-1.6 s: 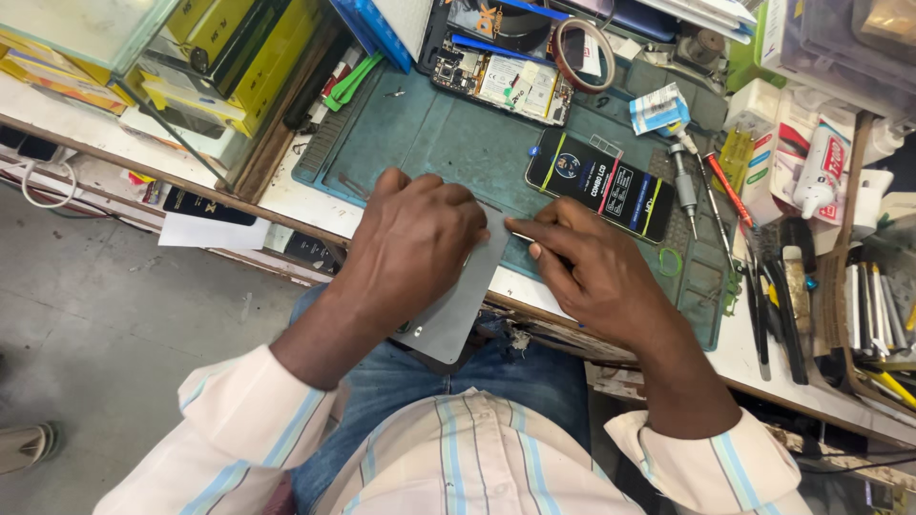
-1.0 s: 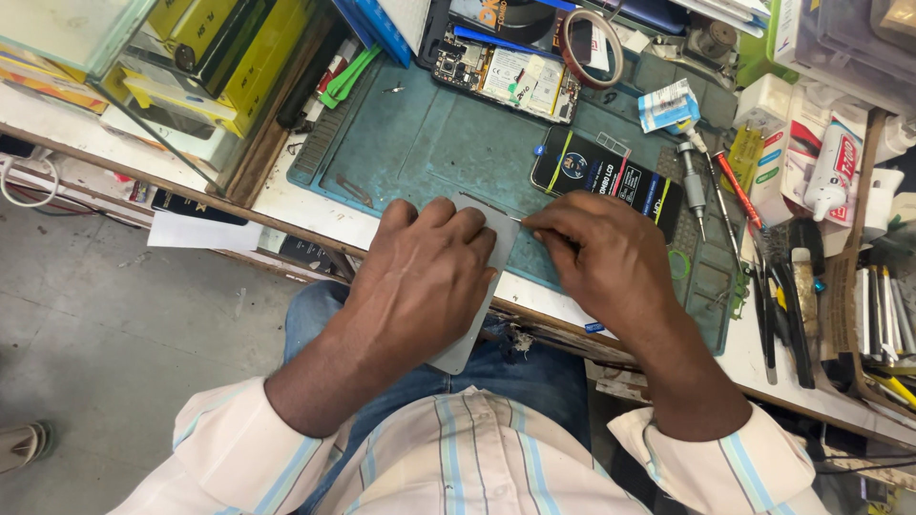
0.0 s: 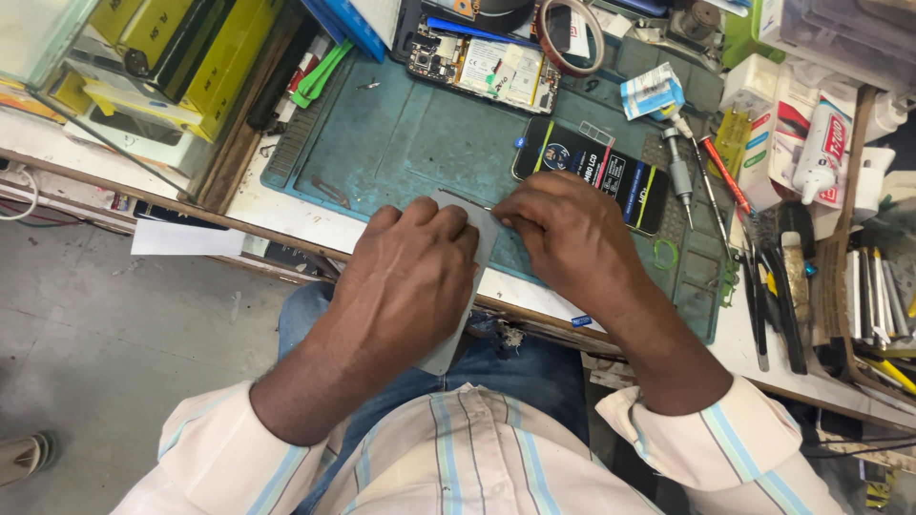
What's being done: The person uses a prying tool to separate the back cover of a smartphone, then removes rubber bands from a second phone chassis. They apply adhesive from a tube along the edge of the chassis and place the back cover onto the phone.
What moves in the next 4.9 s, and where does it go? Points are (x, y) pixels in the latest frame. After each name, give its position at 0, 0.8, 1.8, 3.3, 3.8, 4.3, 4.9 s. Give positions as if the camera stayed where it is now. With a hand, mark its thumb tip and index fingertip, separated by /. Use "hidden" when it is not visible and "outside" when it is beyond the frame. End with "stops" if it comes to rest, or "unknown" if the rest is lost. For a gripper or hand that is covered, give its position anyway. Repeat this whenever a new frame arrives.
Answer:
phone back cover, grey inside and gold outside: (469, 283) (446, 296) (434, 284) (445, 289) (447, 295) (437, 289) (436, 288)
thin metal prying tool: (504, 215) (527, 218) (517, 234) (487, 205) (487, 204) (506, 214) (509, 214)
left hand: (473, 261)/(460, 264) (479, 200)/(477, 202) (441, 173)/(446, 172) (411, 271)/(403, 273) (427, 271)/(415, 266) (459, 201)/(455, 189) (436, 206)/(430, 208)
right hand: (510, 218)/(503, 211) (513, 219)/(507, 212) (486, 246)/(496, 225) (501, 221)/(490, 205) (494, 213)/(480, 196) stops

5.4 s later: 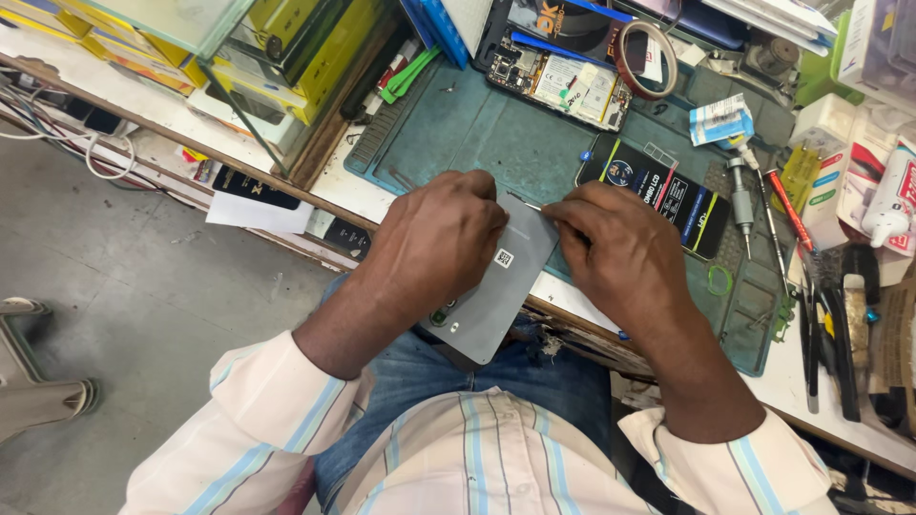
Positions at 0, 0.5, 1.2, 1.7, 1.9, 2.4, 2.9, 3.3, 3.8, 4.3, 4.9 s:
thin metal prying tool: (551, 216) (542, 209) (566, 219) (539, 208) (534, 205) (561, 219) (563, 225) (561, 229) (556, 227) (544, 212) (570, 228)
left hand: (496, 227)/(496, 228) (502, 229)/(496, 235) (505, 229)/(495, 234) (506, 229)/(499, 232) (508, 228)/(500, 232) (505, 231)/(499, 230) (516, 208)/(517, 184) (503, 196)/(509, 188) (499, 226)/(498, 224) stops
right hand: (557, 228)/(550, 215) (549, 218)/(541, 209) (556, 219)/(548, 202) (551, 221)/(539, 206) (543, 219)/(533, 206) (547, 215)/(539, 201) (547, 226)/(544, 210) stops

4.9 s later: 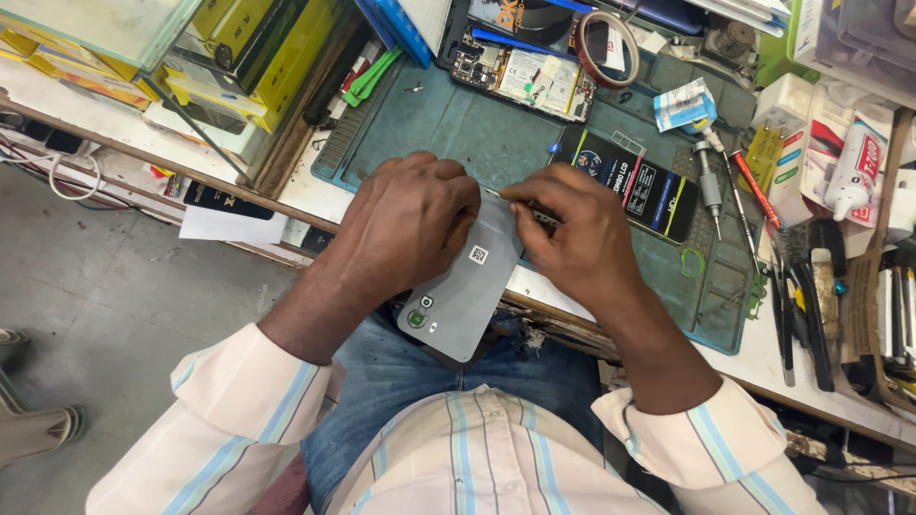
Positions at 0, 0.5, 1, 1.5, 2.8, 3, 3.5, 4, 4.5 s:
left hand: (469, 216)/(462, 214) (465, 215)/(461, 213) (465, 215)/(459, 210) (467, 210)/(463, 207) (422, 160)/(412, 173) (436, 233)/(442, 221) (442, 231)/(438, 226) (443, 238)/(440, 229) (439, 183)/(434, 183)

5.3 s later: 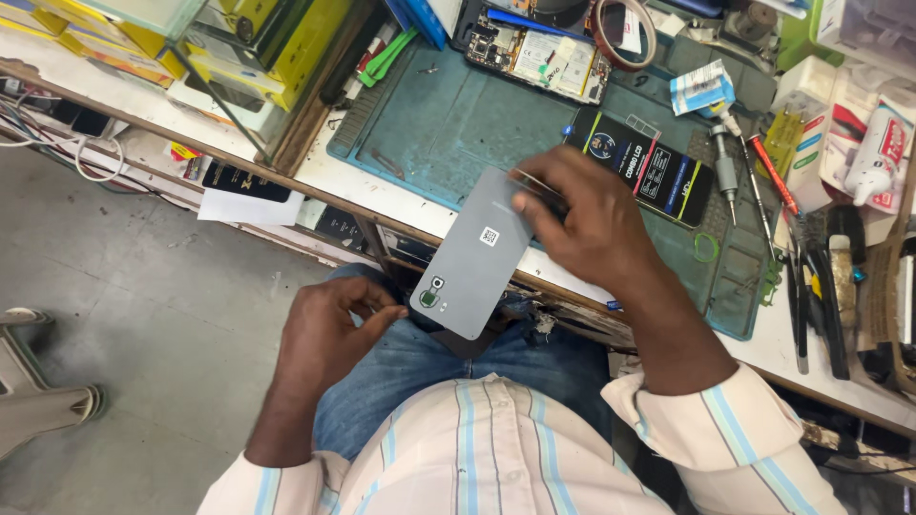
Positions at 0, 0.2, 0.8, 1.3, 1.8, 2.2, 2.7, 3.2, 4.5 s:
phone back cover, grey inside and gold outside: (477, 253) (476, 258) (478, 141) (500, 224) (581, 166) (516, 205) (422, 341) (473, 353) (472, 328)
thin metal prying tool: (542, 193) (545, 242) (496, 179) (554, 212) (644, 183) (547, 239) (499, 393) (555, 384) (544, 339)
left hand: (402, 311)/(389, 308) (390, 283)/(372, 318) (399, 329)/(376, 335) (379, 334)/(377, 328) (365, 335)/(363, 328) (379, 325)/(377, 317) (378, 333)/(382, 318) (422, 345)/(414, 330) (405, 294)/(403, 282)
right hand: (516, 200)/(519, 173) (512, 310)/(501, 213) (513, 164)/(496, 139) (535, 217)/(534, 206) (604, 176)/(617, 166) (559, 248)/(547, 230) (493, 366)/(478, 338) (563, 356)/(545, 336) (501, 342)/(506, 339)

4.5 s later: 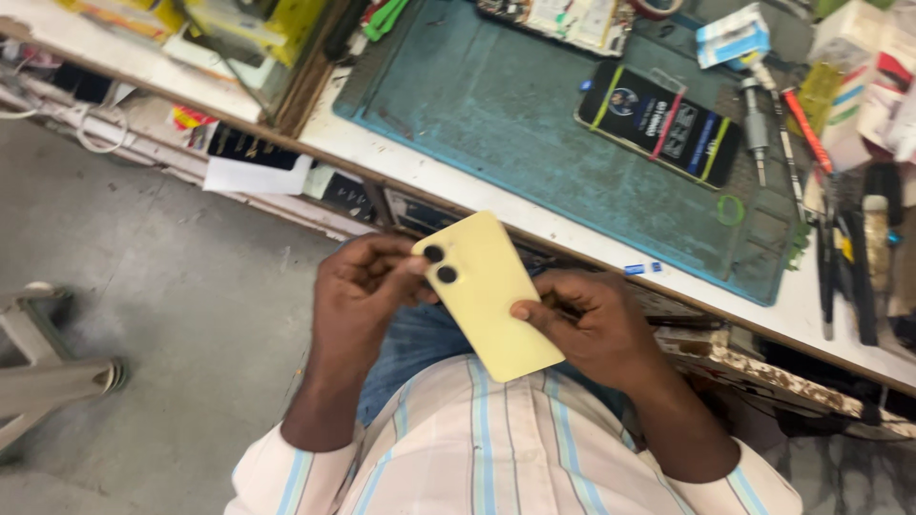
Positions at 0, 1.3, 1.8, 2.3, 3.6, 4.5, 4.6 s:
phone back cover, grey inside and gold outside: (488, 296) (523, 260) (541, 245) (547, 252) (463, 105) (492, 79) (492, 79)
thin metal prying tool: (561, 308) (632, 290) (659, 297) (666, 297) hidden hidden hidden
smartphone wrapped in rubber bands: (658, 123) (658, 123) (658, 123) (658, 123) (668, 123) (670, 141) (641, 145)
left hand: (420, 262)/(418, 250) (493, 270)/(503, 248) (452, 230)/(467, 229) (442, 244)/(472, 240) (402, 140)/(363, 54) (587, 134)/(574, 48) (525, 67)/(593, 36)
right hand: (517, 311)/(522, 308) (584, 287)/(609, 252) (604, 290)/(611, 274) (614, 284)/(610, 264) (657, 192)/(691, 88) (640, 224)/(674, 125) (611, 229)/(655, 123)

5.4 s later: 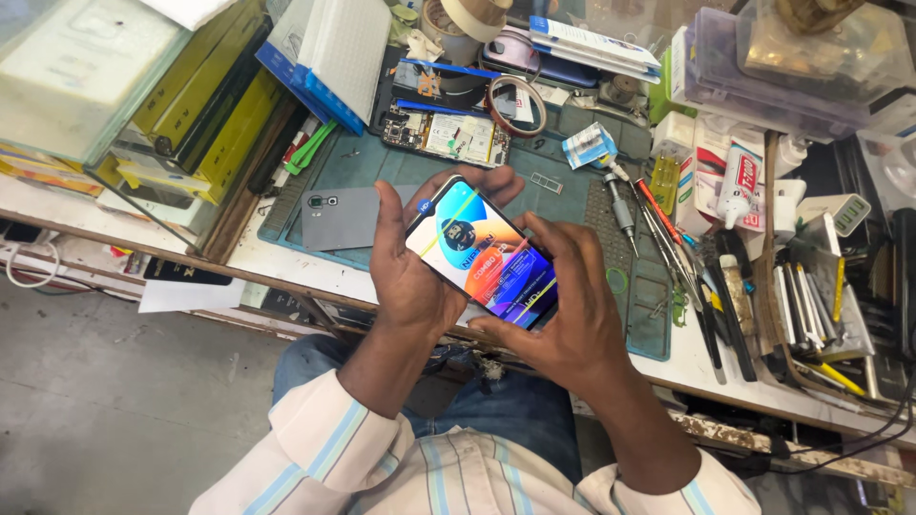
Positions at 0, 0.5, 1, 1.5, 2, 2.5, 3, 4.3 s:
smartphone wrapped in rubber bands: (484, 255) (480, 260) (503, 249) (513, 259) (498, 242) (509, 293) (513, 325) (513, 326)
left hand: (375, 185)/(477, 172) (383, 180)/(479, 177) (399, 173)/(506, 156) (484, 199)/(552, 188) (421, 199)/(536, 171) (529, 291)/(547, 266) (540, 338)/(552, 317) (549, 331)/(559, 311)
right hand: (474, 330)/(533, 213) (480, 326)/(522, 225) (492, 319)/(543, 222) (590, 272)/(517, 264) (546, 283)/(516, 285) (558, 268)/(563, 244) (550, 288)/(567, 272) (556, 286)/(566, 266)

